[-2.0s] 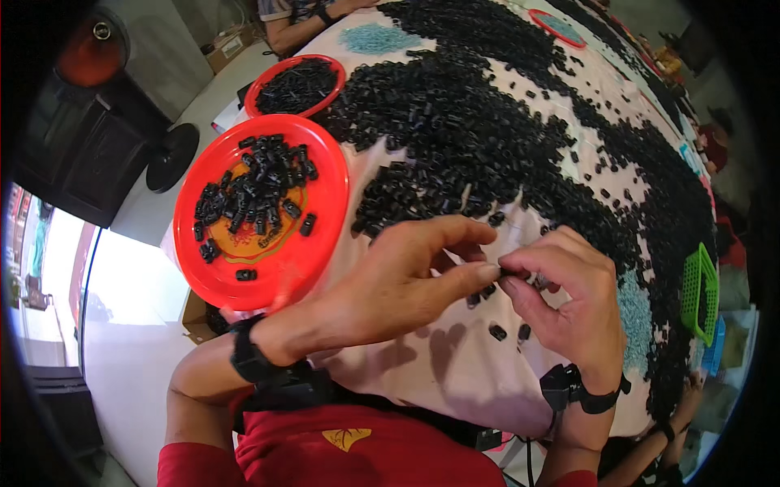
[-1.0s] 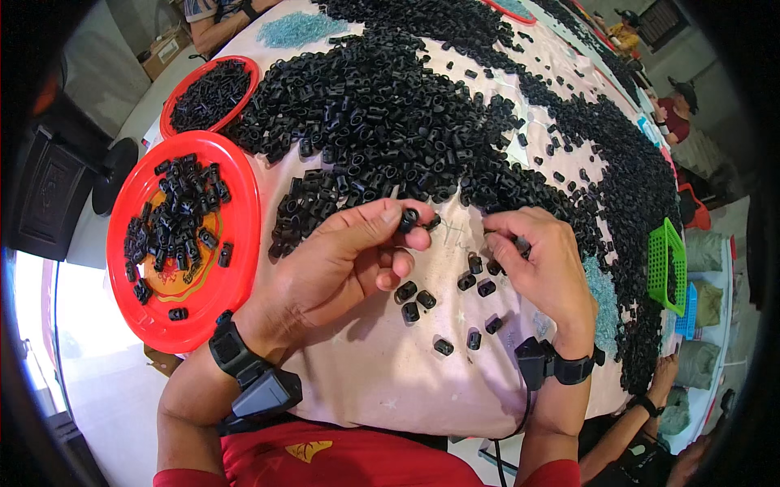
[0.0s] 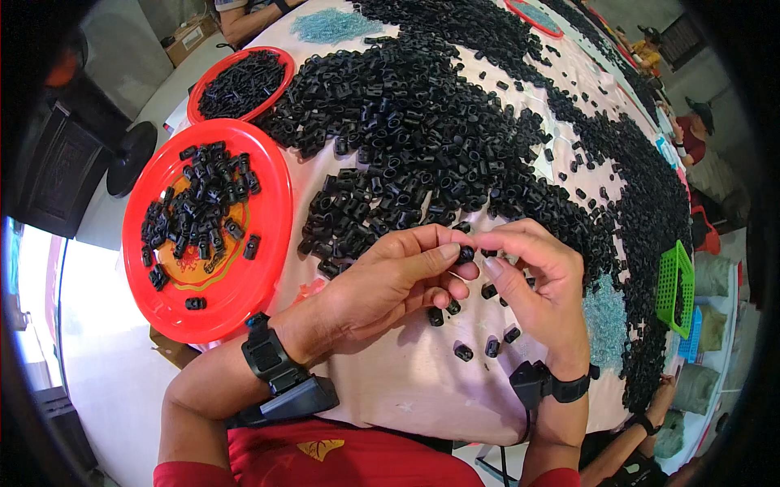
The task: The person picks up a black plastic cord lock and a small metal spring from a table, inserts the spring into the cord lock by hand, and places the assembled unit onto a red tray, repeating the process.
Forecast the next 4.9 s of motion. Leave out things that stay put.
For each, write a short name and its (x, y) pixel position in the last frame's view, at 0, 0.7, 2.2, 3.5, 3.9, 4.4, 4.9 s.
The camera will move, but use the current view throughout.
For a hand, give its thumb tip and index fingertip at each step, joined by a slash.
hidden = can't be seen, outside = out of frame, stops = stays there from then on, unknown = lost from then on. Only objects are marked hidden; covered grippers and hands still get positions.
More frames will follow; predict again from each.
black plastic cord lock housing: (464, 254) (468, 258) (454, 282) (466, 261) (469, 255) (469, 267) (468, 271)
black plastic cord lock plunger: (489, 252) (482, 253) hidden hidden hidden (472, 257) (468, 259)
left hand: (451, 241)/(472, 244) (457, 257)/(468, 252) (452, 286)/(454, 286) (460, 253)/(469, 259) (465, 247)/(480, 261) (457, 256)/(477, 282) (460, 262)/(475, 289)
right hand: (491, 263)/(476, 238) (489, 262)/(482, 239) (474, 289)/(473, 279) (459, 282)/(462, 239) (459, 276)/(464, 235) (461, 280)/(471, 244) (461, 283)/(468, 249)

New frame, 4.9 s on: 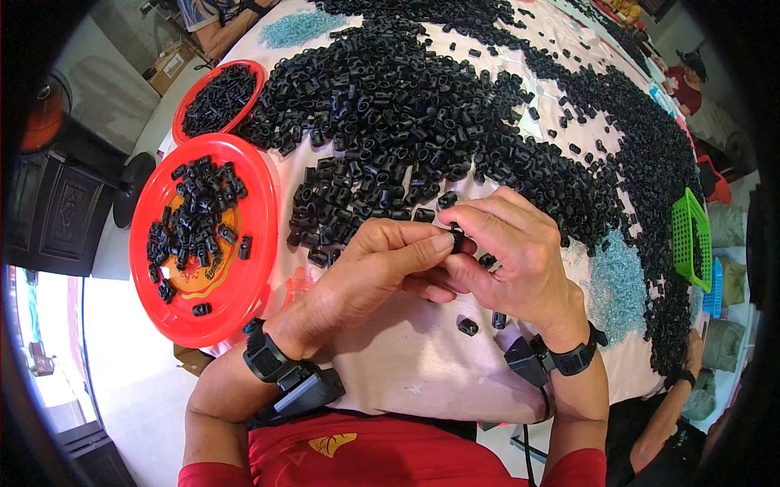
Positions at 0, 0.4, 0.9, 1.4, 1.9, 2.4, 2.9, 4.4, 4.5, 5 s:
black plastic cord lock housing: (457, 240) (455, 241) (459, 232) (454, 223) (452, 222) (452, 234) (448, 239) (460, 221) (463, 219) (457, 228)
black plastic cord lock plunger: (456, 228) (455, 230) (460, 221) (474, 214) (466, 216) (458, 231) hidden hidden hidden hidden
left hand: (444, 231)/(469, 258) (446, 234)/(467, 262) (445, 226)/(469, 240) (450, 237)/(456, 219) (449, 231)/(455, 210) (448, 239)/(456, 228) (444, 245)/(450, 237) (452, 217)/(466, 226) (451, 209)/(472, 227) (444, 220)/(474, 243)
right hand: (455, 255)/(452, 217) (454, 255)/(450, 218) (457, 247)/(453, 204) (479, 225)/(465, 196) (472, 228)/(464, 199) (472, 237)/(468, 223) (467, 241)/(464, 230) (452, 246)/(452, 197) (455, 244)/(455, 197) (453, 248)/(450, 209)

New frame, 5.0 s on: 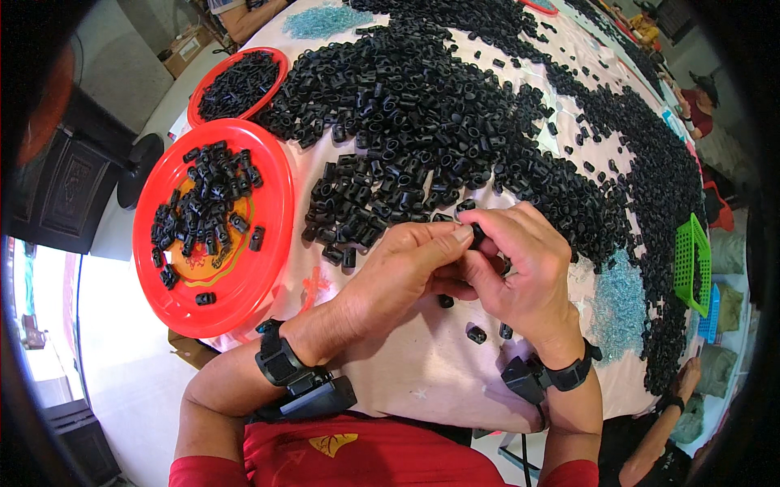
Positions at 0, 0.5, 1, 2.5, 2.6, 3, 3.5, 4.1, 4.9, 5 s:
black plastic cord lock housing: (440, 279) (440, 279) (440, 279) (440, 279) (440, 279) (440, 279) hidden hidden (479, 246) (480, 247)
left hand: (464, 228)/(490, 253) (463, 228)/(488, 248) (452, 226)/(487, 251) (359, 230)/(380, 237) (366, 231)/(384, 238) (428, 278)/(425, 258) (439, 265)/(447, 241) (450, 299)/(461, 275) (473, 256)/(484, 242) (471, 253)/(484, 242)

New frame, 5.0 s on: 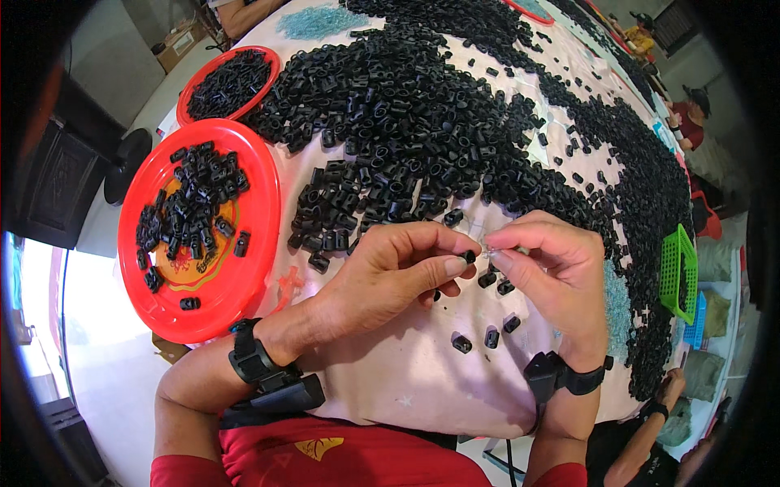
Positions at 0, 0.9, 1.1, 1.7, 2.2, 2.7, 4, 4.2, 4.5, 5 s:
black plastic cord lock housing: (468, 257) (460, 249) (453, 245) (449, 239) (456, 251) (456, 246) (455, 256) (452, 260) (450, 265) (453, 257)
black plastic cord lock plunger: hidden hidden hidden hidden (482, 224) (472, 240) (462, 254) stops
left hand: (459, 264)/(472, 252) (446, 241)/(470, 246) (438, 237)/(465, 243) (433, 230)/(459, 232) (447, 248)/(468, 245) (448, 248)/(461, 246) (459, 266)/(458, 255) (455, 268)/(452, 261) (448, 274)/(447, 269) (448, 265)/(448, 261)
right hand: (499, 257)/(489, 238) (523, 220)/(516, 192) (521, 221)/(514, 196) (482, 264)/(475, 245) (494, 231)/(490, 215) (482, 251)/(477, 229) (475, 261)/(474, 250) (471, 262)/(471, 256) (469, 269)/(469, 261) (471, 262)/(468, 248)

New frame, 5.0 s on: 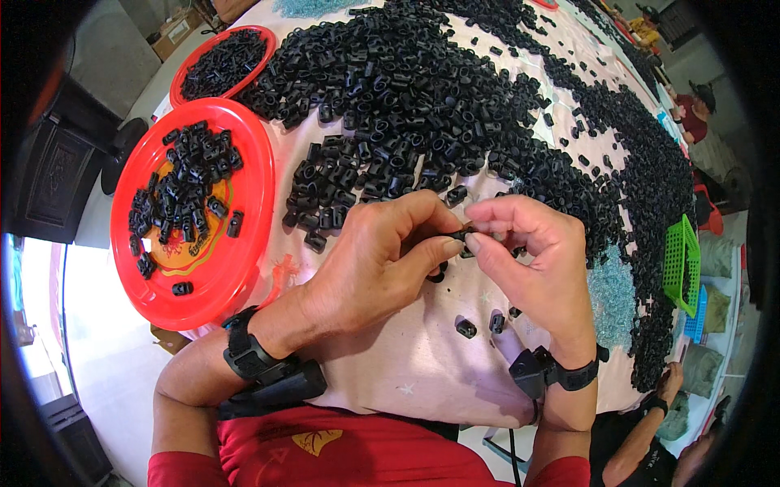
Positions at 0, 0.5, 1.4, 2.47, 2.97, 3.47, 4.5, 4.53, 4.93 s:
black plastic cord lock housing: (457, 236) (450, 245) (466, 226) (487, 222) hidden hidden hidden hidden hidden
black plastic cord lock plunger: (469, 229) hidden hidden (492, 211) hidden hidden hidden hidden hidden
left hand: (452, 245)/(451, 241) (443, 250)/(441, 245) (458, 215)/(477, 232) (444, 197)/(480, 212) (460, 243)/(480, 267) (139, 172)/(190, 157) (435, 273)/(446, 246) (436, 274)/(448, 247) (446, 258)/(456, 240)
right hand: (475, 243)/(473, 227) (469, 247)/(469, 242) (457, 251)/(459, 196) (465, 233)/(489, 191) (460, 257)/(463, 211) (487, 244)/(488, 238) (550, 210)/(540, 197) (549, 214)/(540, 202) (539, 212)/(528, 198)

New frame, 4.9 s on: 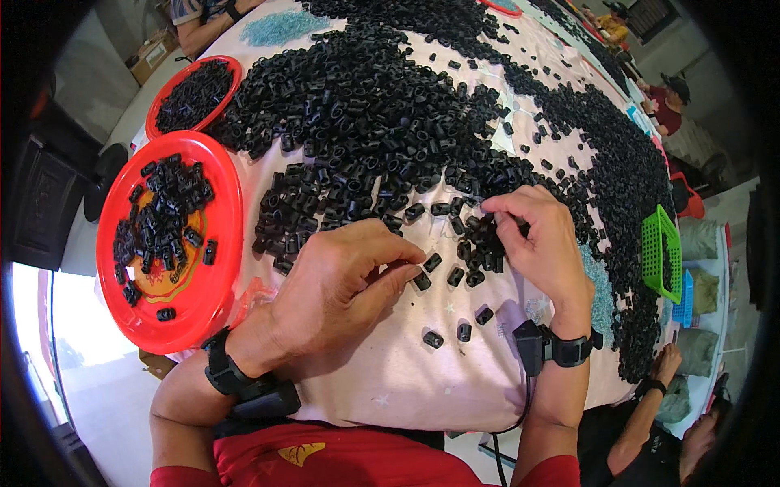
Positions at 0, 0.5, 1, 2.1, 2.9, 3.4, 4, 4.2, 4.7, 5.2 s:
black plastic cord lock housing: (407, 273) (411, 267) (415, 260) (428, 256) (419, 255) (421, 254) (419, 254) (417, 252) (413, 250) (411, 257)
black plastic cord lock plunger: hidden hidden hidden hidden (471, 221) (443, 251) (432, 249) (430, 251) (422, 248) hidden
left hand: (408, 273)/(417, 255) (406, 290)/(417, 264) (410, 277)/(426, 250) (425, 273)/(426, 248) (418, 265)/(421, 251) (423, 264)/(424, 250) (419, 261)/(421, 252) (415, 262)/(417, 255) (413, 260)/(415, 249) (409, 263)/(409, 260)
right hand: (503, 220)/(491, 208) (495, 215)/(489, 204) (491, 211)/(486, 200) (448, 258)/(441, 243) (489, 227)/(485, 218) (459, 258)/(455, 242) (444, 258)/(435, 240) (439, 259)/(433, 242) (438, 252)/(435, 242) (429, 262)/(429, 252)

